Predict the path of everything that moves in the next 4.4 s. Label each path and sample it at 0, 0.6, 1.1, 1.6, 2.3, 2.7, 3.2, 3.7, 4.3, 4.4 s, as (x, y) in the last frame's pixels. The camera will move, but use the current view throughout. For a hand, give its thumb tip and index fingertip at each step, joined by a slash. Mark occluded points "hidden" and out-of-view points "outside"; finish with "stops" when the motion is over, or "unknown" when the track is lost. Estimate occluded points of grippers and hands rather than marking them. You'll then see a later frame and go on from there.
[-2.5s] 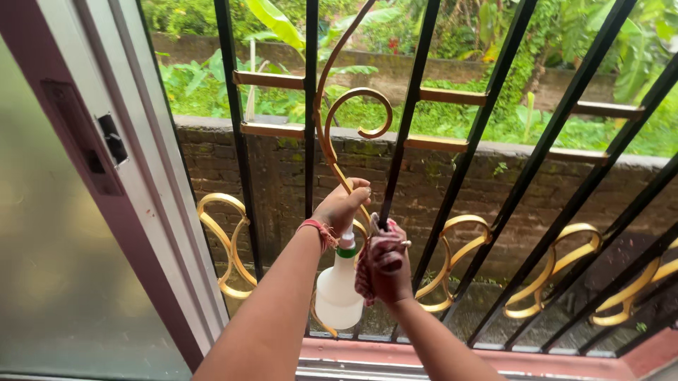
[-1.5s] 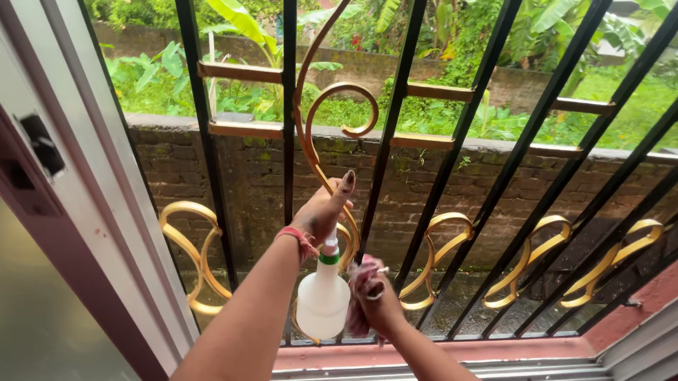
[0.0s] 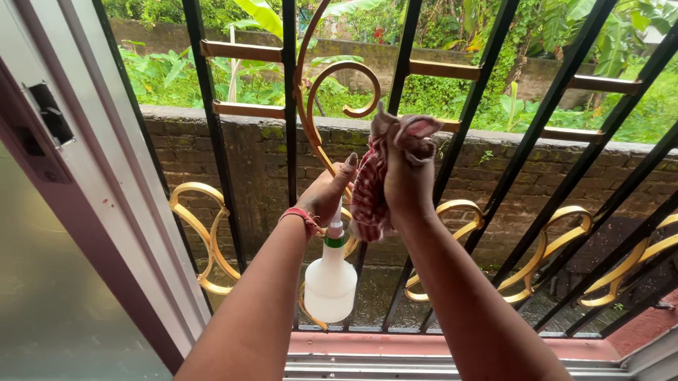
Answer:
red and white checked cloth: (379, 175) (370, 276) (368, 226) (403, 236) (439, 218) (442, 205) (402, 282) (417, 203) (410, 225) (425, 193)
left hand: (350, 158)/(357, 181) (352, 164)/(357, 176) (350, 166)/(355, 177) (352, 164)/(356, 176) (348, 168)/(353, 176) stops
right hand: (397, 140)/(387, 150) (366, 256)/(364, 254) (377, 173)/(370, 186) (389, 227)/(402, 215) (415, 230)/(423, 218) (421, 215)/(442, 198) (405, 288)/(414, 277) (420, 206)/(427, 189) (413, 232)/(426, 212) (424, 195)/(434, 172)

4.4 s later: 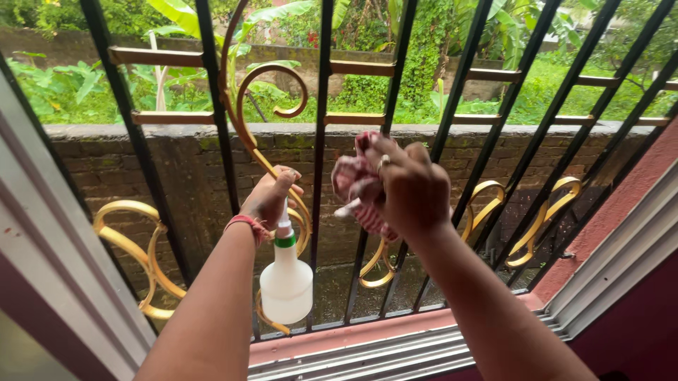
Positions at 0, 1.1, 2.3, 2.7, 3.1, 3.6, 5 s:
red and white checked cloth: (366, 184) (355, 242) (391, 218) (376, 229) (386, 191) (363, 193) (320, 242)
right hand: (365, 186)/(371, 164) (361, 261)/(370, 236) (395, 208)/(409, 198) (381, 203)/(390, 194) (402, 155)/(396, 165) (359, 192)/(378, 161) (322, 227)/(320, 220)

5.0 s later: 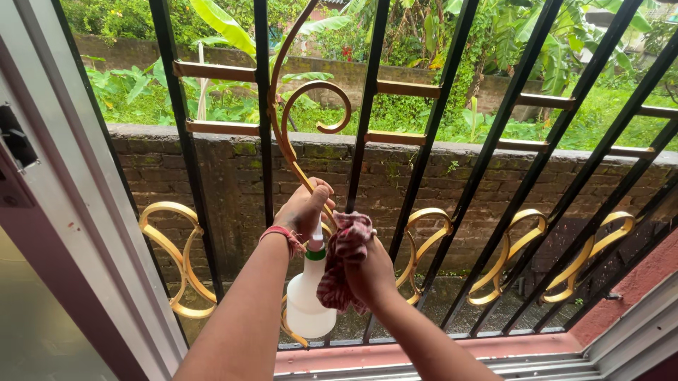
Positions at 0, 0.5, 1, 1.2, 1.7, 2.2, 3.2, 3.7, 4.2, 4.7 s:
red and white checked cloth: (345, 259) (335, 245) (396, 177) (394, 209) (414, 289) (404, 253) (416, 261) (408, 247) (408, 259) (406, 245)
right hand: (349, 244)/(346, 237) (342, 222)/(354, 192) (402, 177)/(416, 160) (400, 209)/(404, 179) (407, 268)/(409, 249) (416, 214)/(422, 210) (421, 210)/(424, 208) (417, 201)/(415, 188) (410, 214)/(411, 204) (410, 197)/(411, 190)

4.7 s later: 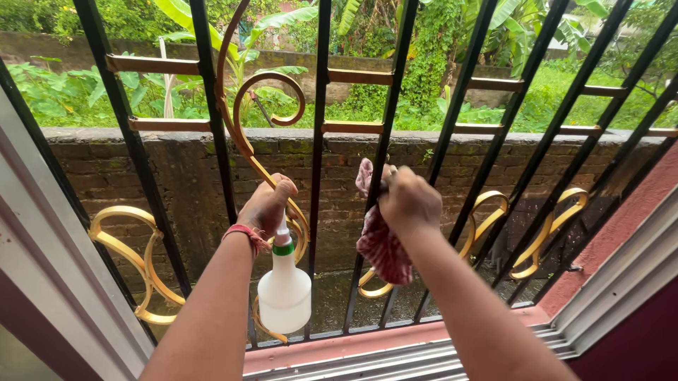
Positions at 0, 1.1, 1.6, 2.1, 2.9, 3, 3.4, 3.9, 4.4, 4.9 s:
red and white checked cloth: (379, 233) (362, 182) (371, 333) (372, 145) (448, 154) (434, 144) (424, 212) (353, 167) (339, 297) (320, 240)
left hand: (288, 185)/(294, 193) (290, 185)/(296, 192) (292, 186)/(295, 190) (294, 184)/(300, 192) (293, 186)/(298, 193) (293, 185)/(299, 192) (291, 184)/(296, 192) (293, 186)/(297, 194) (294, 185)/(298, 192) (292, 171)/(296, 191)
right hand: (382, 184)/(383, 178) (361, 200)/(368, 157) (375, 314)/(356, 294) (364, 153)/(382, 114) (446, 154)/(451, 127) (441, 150)/(457, 115) (423, 226)/(423, 220) (356, 185)/(366, 142) (341, 277)/(330, 255) (318, 226)/(321, 209)

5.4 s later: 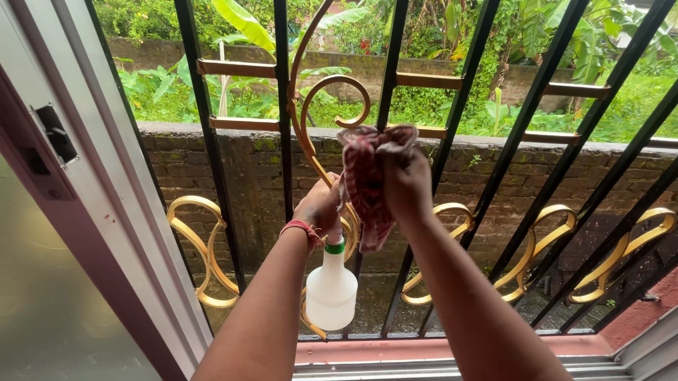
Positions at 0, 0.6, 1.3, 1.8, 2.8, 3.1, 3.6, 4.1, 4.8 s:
red and white checked cloth: (371, 180) (386, 221) (386, 271) (416, 208) (347, 209) (352, 274) (350, 277) (368, 220) (373, 262)
right hand: (389, 161)/(377, 156) (391, 228)/(393, 202) (399, 272)/(411, 266) (417, 203)/(430, 173) (367, 188)/(376, 173) (365, 252)/(359, 244) (366, 261)/(381, 253) (372, 208)/(373, 196) (381, 231)/(383, 223)

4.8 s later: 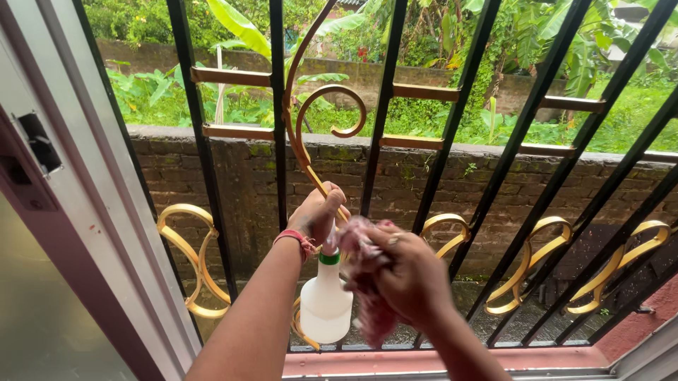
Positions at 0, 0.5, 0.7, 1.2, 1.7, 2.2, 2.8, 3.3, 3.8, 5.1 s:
red and white checked cloth: (369, 275) (417, 227) (404, 273) (387, 185) (387, 190) (406, 198) (423, 323) (427, 160) (407, 227) (371, 206)
right hand: (377, 243)/(379, 235) (416, 227)/(430, 221) (413, 278)/(420, 277) (386, 157)/(400, 118) (381, 149)/(403, 146) (419, 172)/(427, 166) (425, 292)/(411, 281) (424, 149)/(427, 136) (410, 239)/(413, 228) (379, 164)/(371, 176)

